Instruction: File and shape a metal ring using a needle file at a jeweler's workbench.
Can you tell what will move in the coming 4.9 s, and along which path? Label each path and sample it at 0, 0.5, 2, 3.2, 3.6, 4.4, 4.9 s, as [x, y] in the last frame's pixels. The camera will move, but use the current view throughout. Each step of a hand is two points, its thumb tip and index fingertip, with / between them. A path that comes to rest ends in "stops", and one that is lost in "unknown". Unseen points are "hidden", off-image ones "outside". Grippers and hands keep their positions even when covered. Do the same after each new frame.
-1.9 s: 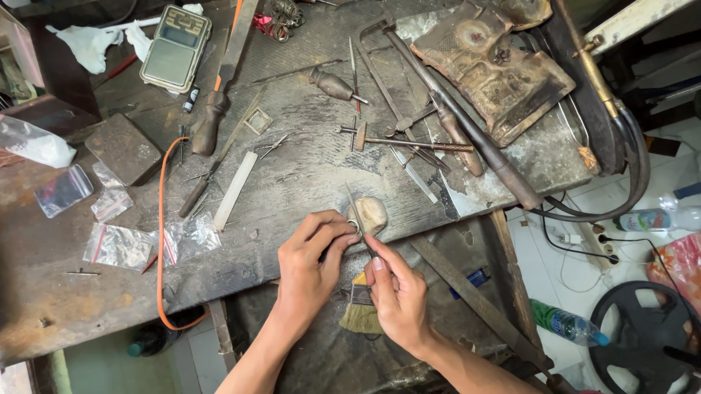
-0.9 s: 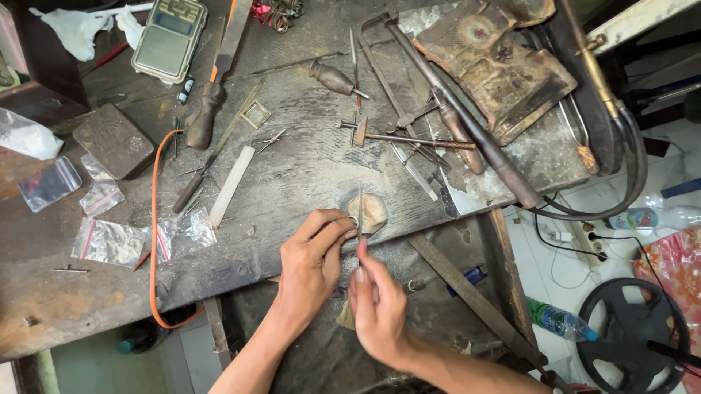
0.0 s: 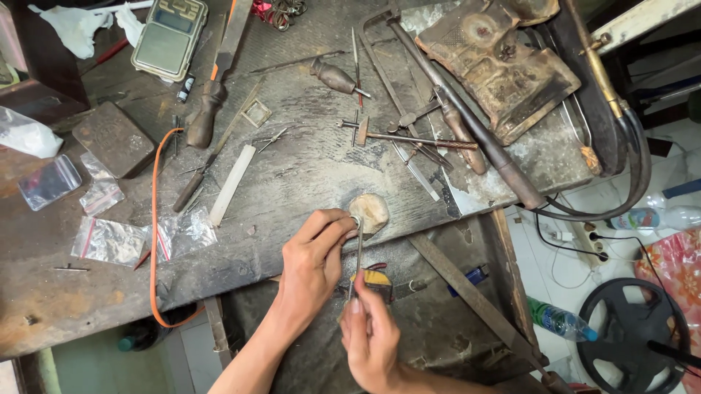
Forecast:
thin needle file: [359, 260] [360, 261] [357, 262] [362, 211] [364, 236] [358, 212] [355, 212]
right hand: [354, 308]/[351, 279] [355, 310]/[352, 281] [351, 308]/[350, 277] [363, 258]/[360, 226] [363, 282]/[359, 256] [364, 261]/[355, 235] [363, 256]/[353, 232]

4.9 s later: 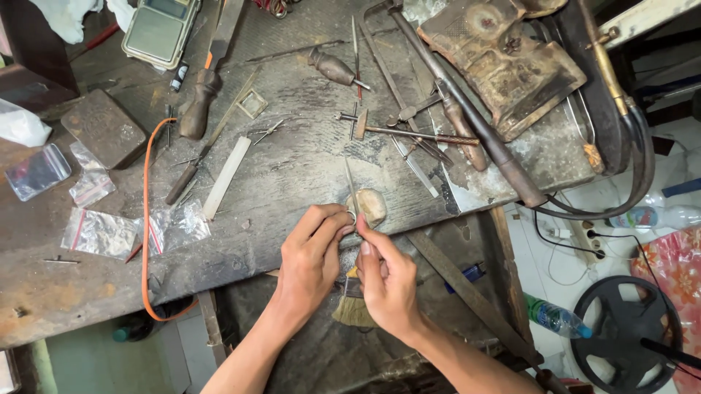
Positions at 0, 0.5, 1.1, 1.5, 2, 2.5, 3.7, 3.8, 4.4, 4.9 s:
thin needle file: [355, 204] [357, 206] [361, 229] [355, 205] [358, 208] [361, 231] [358, 229] [361, 256] stops
right hand: [363, 250]/[353, 224] [364, 254]/[354, 228] [365, 273]/[353, 253] [363, 253]/[353, 226] [365, 257]/[355, 231] [362, 276]/[351, 261] [361, 272]/[349, 252] [363, 304]/[355, 279] [364, 298]/[357, 272] [366, 299]/[356, 276]

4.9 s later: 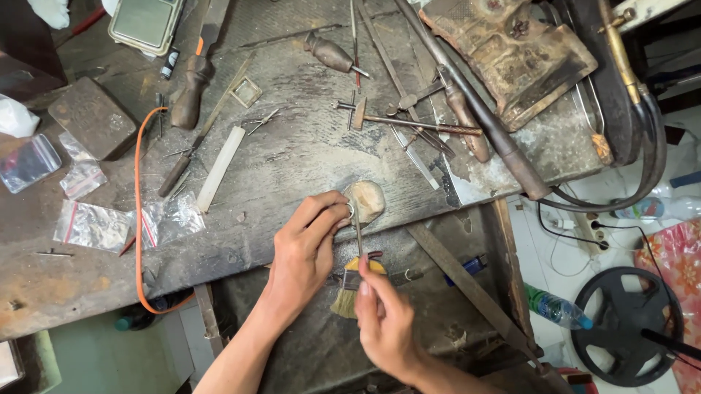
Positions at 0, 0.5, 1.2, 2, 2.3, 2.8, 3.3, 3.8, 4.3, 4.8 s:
silver metal ring: [349, 209] [347, 215] [334, 213] [336, 218] [334, 218] [327, 212] [338, 207] [346, 210] stops
thin needle file: [360, 245] [357, 201] [353, 209] [350, 206] [351, 207] [348, 207] [358, 207] stops
left hand: [337, 217]/[350, 212] [336, 217]/[340, 223] [322, 219]/[329, 209] [333, 222]/[335, 213] [330, 221]/[336, 211] [333, 223]/[332, 203] [341, 215]/[334, 201] [355, 218]/[342, 206] [343, 210]/[351, 213] [342, 216]/[353, 216]
right hand: [363, 291]/[353, 269] [374, 249]/[365, 214] [368, 247]/[360, 216] [367, 246]/[358, 215] [367, 246]/[357, 215] [366, 245]/[355, 216] [370, 249]/[365, 216] [371, 248]/[366, 214] [367, 253]/[359, 222] [361, 257]/[353, 226]

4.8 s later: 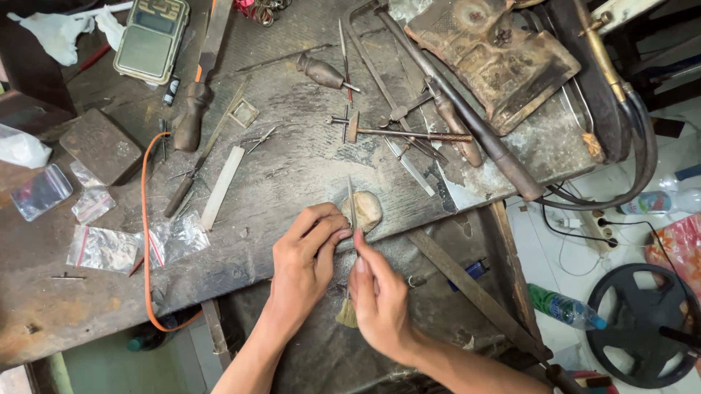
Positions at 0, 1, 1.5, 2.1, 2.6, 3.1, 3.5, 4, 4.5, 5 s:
thin needle file: [354, 221] [355, 239] [354, 234] [353, 209] [352, 207] [351, 203] [354, 229] [355, 230] [355, 231] [358, 248]
right hand: [359, 267]/[350, 237] [358, 285]/[355, 255] [359, 280]/[353, 250] [354, 259]/[348, 227] [354, 256]/[351, 222] [355, 256]/[352, 221] [358, 276]/[353, 243] [358, 275]/[354, 241] [359, 275]/[352, 243] [361, 296]/[359, 261]

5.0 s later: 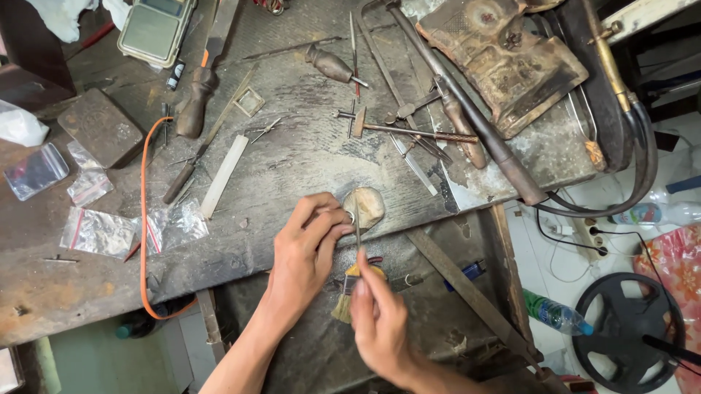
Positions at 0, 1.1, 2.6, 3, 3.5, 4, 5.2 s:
silver metal ring: [348, 216] [347, 214] [346, 214] [348, 214] [349, 215] [349, 216] [363, 242]
thin needle file: [358, 241] [352, 206] [351, 202] [355, 216] [354, 216] [356, 218] [387, 208]
left hand: [343, 222]/[350, 224] [335, 220]/[348, 215] [331, 221]/[347, 217] [330, 222]/[349, 216] [330, 223]/[349, 217] [330, 223]/[349, 217] [360, 247]/[360, 233]
right hand: [360, 289]/[359, 254] [357, 254]/[351, 222] [359, 251]/[353, 218] [360, 264]/[356, 231] [359, 259]/[354, 228] [362, 261]/[355, 229] [371, 247]/[367, 230]

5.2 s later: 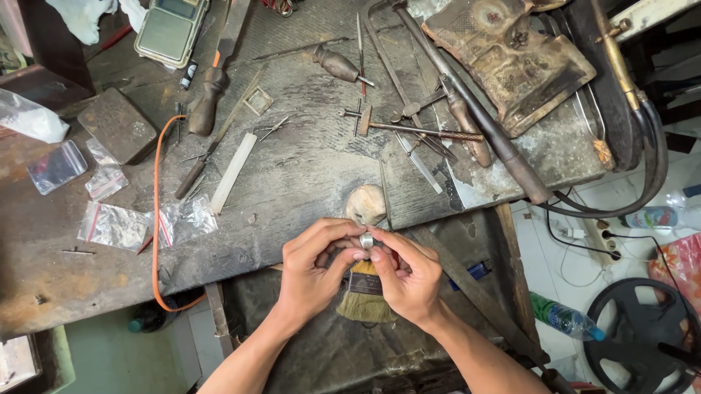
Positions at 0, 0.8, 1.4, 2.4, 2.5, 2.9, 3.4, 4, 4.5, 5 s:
silver metal ring: [367, 241] [366, 240] [370, 243] [367, 240] [368, 240] [369, 235] [365, 243] [357, 237] [352, 234] [355, 231]
left hand: [364, 246]/[364, 232] [359, 245]/[355, 224] [361, 246]/[357, 222] [351, 242]/[358, 221] [351, 242]/[356, 222] [349, 238]/[350, 238] [370, 257]/[360, 226] [356, 239]/[358, 235] [362, 246]/[343, 229] [349, 237]/[355, 238]
right hand: [374, 246]/[371, 229] [371, 250]/[370, 231] [370, 252]/[374, 235] [375, 246]/[382, 238] [375, 245]/[382, 229] [375, 245]/[381, 234] [375, 252]/[377, 240] [400, 238]/[412, 204] [392, 235]/[388, 213] [393, 237]/[389, 216]

